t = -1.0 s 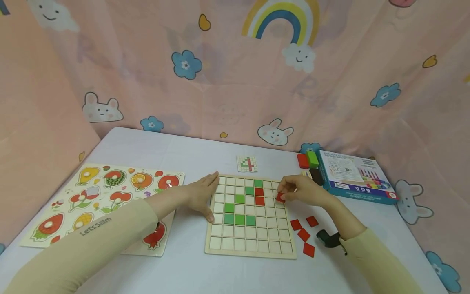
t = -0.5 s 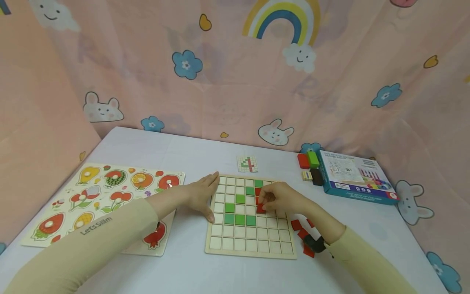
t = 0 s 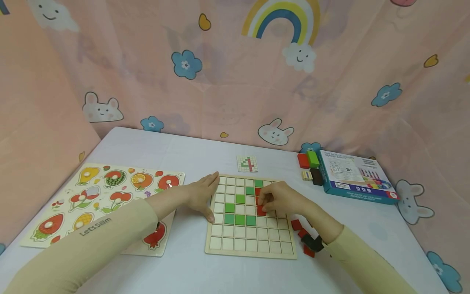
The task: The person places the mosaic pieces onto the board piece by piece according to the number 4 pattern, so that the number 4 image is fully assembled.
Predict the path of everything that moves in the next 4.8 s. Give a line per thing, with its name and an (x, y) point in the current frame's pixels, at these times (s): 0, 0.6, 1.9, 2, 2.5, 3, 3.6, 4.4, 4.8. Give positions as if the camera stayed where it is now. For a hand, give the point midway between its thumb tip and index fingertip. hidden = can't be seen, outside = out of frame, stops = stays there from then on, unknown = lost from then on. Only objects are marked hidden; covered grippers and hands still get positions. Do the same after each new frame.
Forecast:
red square mosaic tile: (296, 225) (296, 225) (281, 212) (276, 213) (262, 221) stops
red square mosaic tile: (312, 222) (312, 222) (312, 222) (312, 222) (312, 222) (312, 222) (312, 222) (312, 218) (295, 210)
right hand: (262, 209) (282, 211) (282, 210) (277, 212) (264, 219) (265, 218) (306, 213) (313, 218) (295, 211)

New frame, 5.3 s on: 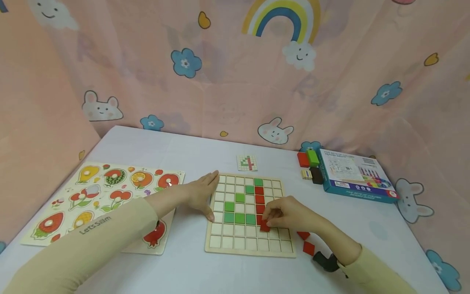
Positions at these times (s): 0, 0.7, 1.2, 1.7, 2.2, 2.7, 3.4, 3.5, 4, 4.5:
red square mosaic tile: (303, 235) (303, 235) (303, 235) (303, 235) (303, 233) (302, 224) (275, 222) (271, 226) (264, 242) (263, 244)
right hand: (267, 224) (265, 230) (283, 225) (305, 229) (304, 232) (305, 224) (276, 222) (272, 225) (265, 242) (266, 241)

